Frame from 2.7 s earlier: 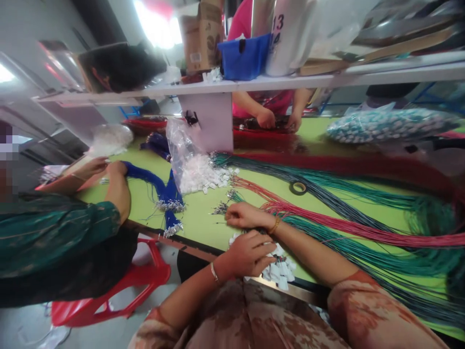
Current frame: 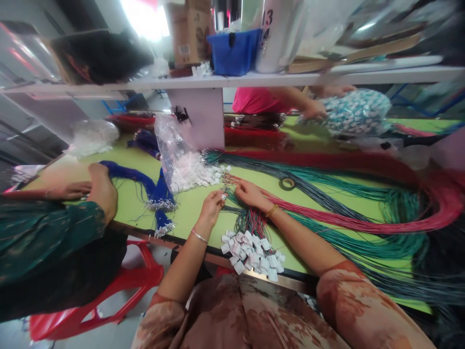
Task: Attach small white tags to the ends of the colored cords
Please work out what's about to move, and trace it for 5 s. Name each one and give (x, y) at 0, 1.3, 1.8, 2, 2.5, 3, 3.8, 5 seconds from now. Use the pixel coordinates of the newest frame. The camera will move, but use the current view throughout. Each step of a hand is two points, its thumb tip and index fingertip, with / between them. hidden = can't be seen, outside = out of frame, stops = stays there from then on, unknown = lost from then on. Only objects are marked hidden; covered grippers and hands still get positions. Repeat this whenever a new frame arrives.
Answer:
left hand: (225, 192)/(224, 193) (228, 194)/(226, 195) (227, 195)/(225, 197) (227, 195)/(225, 197) (226, 195)/(226, 197) (226, 196)/(225, 198) (223, 194)/(223, 195) (263, 234)/(270, 232)
right hand: (236, 189)/(236, 192) (230, 200)/(235, 204) (240, 181)/(241, 183) (240, 182)/(242, 184) (240, 182)/(243, 184) (250, 173)/(250, 177) (232, 196)/(236, 200) (228, 211)/(228, 211)

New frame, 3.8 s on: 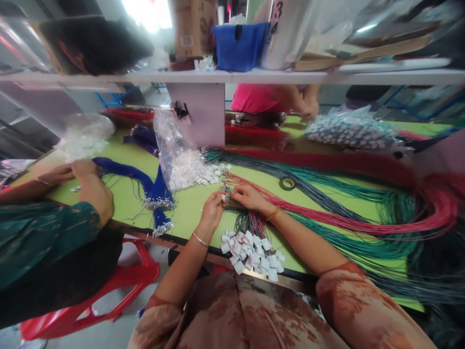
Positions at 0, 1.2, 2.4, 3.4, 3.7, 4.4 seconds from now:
small white plastic tag: hidden hidden (206, 192) (221, 199) (217, 201) (221, 193)
left hand: (223, 193)/(223, 194) (265, 234)/(271, 232) (207, 189)/(205, 187) (222, 193)/(225, 195) (218, 193)/(220, 197) (221, 190)/(219, 190)
right hand: (232, 195)/(236, 199) (227, 210)/(228, 210) (219, 198)/(220, 200) (225, 202)/(229, 207) (229, 194)/(232, 198) (229, 190)/(230, 192)

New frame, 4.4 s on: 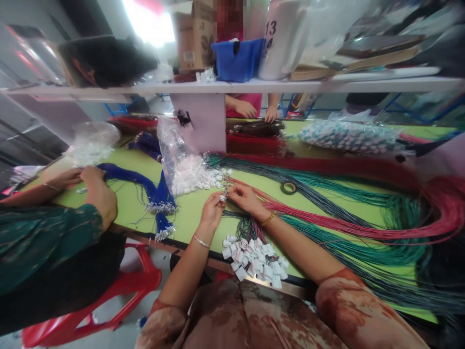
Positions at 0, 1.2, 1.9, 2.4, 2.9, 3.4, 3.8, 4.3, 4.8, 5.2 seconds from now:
left hand: (222, 194)/(221, 194) (227, 197)/(225, 200) (227, 198)/(226, 200) (226, 197)/(225, 197) (225, 196)/(225, 197) (226, 197)/(226, 197) (228, 197)/(227, 198) (229, 197)/(229, 198) (231, 202)/(233, 199) (208, 192)/(210, 192)
right hand: (230, 195)/(231, 197) (231, 197)/(233, 201) (237, 183)/(239, 185) (228, 190)/(230, 192) (234, 199)/(238, 203) (234, 198)/(238, 203) (232, 199)/(237, 204) (233, 200)/(237, 204) (228, 213)/(228, 215) (228, 213)/(229, 213)

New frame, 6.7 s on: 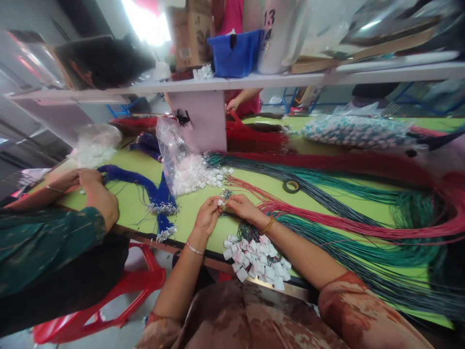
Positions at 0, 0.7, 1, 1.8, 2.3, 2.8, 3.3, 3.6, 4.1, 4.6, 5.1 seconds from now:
small white plastic tag: (220, 203) (223, 206) (223, 208) (224, 201) (223, 201) (225, 201) (227, 203) (225, 202) (225, 202) (225, 202) (229, 206)
left hand: (220, 201)/(220, 200) (224, 204)/(222, 202) (224, 206)/(223, 205) (224, 198)/(223, 198) (223, 198)/(222, 198) (225, 197)/(223, 198) (228, 200)/(226, 201) (226, 199)/(225, 201) (225, 199)/(223, 200) (226, 199)/(225, 200) (231, 201)/(229, 204)
right hand: (228, 203)/(231, 209) (224, 205)/(230, 210) (225, 208)/(230, 213) (228, 193)/(229, 196) (234, 203)/(234, 203) (234, 205)/(235, 206) (232, 205)/(235, 209) (235, 189)/(235, 191) (229, 188)/(230, 190) (234, 204)/(235, 205) (234, 206)/(236, 208)

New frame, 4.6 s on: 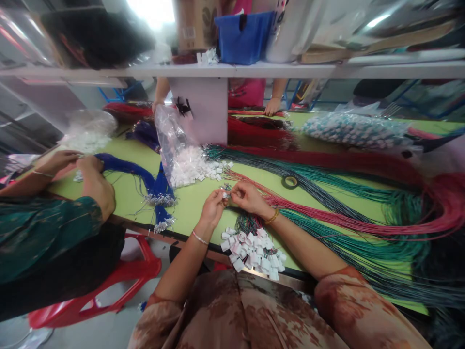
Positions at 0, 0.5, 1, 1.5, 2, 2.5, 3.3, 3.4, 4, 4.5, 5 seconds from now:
small white plastic tag: hidden hidden hidden hidden (207, 183) (203, 188) (218, 196) (220, 197) (220, 199) (221, 192) (220, 194)
left hand: (225, 192)/(224, 193) (230, 194)/(228, 196) (243, 202)/(248, 197) (217, 183)/(220, 184) (207, 180)/(206, 179) (203, 186)/(201, 187) (219, 193)/(220, 192) (220, 193)/(221, 192) (223, 194)/(223, 194) (221, 188)/(221, 188) (220, 189)/(221, 189)
right hand: (233, 197)/(234, 198) (233, 199)/(235, 201) (227, 208)/(226, 208) (226, 206)/(227, 206) (231, 204)/(231, 203) (229, 201)/(232, 206) (224, 199)/(228, 204) (223, 198)/(228, 204) (236, 188)/(237, 189) (229, 187)/(230, 188) (229, 193)/(232, 198)

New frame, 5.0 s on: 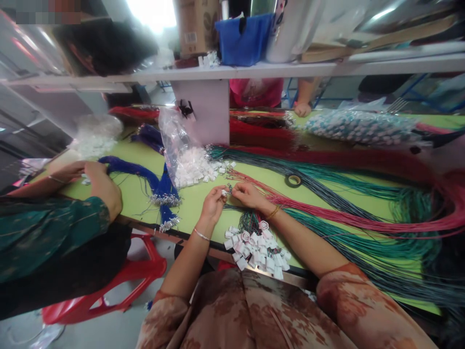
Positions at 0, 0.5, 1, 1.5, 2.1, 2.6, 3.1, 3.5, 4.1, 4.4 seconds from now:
left hand: (224, 188)/(224, 188) (228, 190)/(226, 191) (227, 191)/(226, 191) (226, 190)/(226, 190) (225, 190)/(224, 190) (225, 189)/(226, 190) (227, 190)/(227, 190) (228, 191)/(228, 191) (263, 229)/(265, 223) (226, 189)/(227, 189)
right hand: (232, 193)/(236, 197) (231, 196)/(233, 200) (241, 175)/(243, 177) (230, 171)/(231, 174) (232, 189)/(232, 190) (235, 192)/(240, 197) (235, 189)/(239, 194) (233, 194)/(236, 198) (232, 197)/(235, 200) (231, 205)/(231, 207)

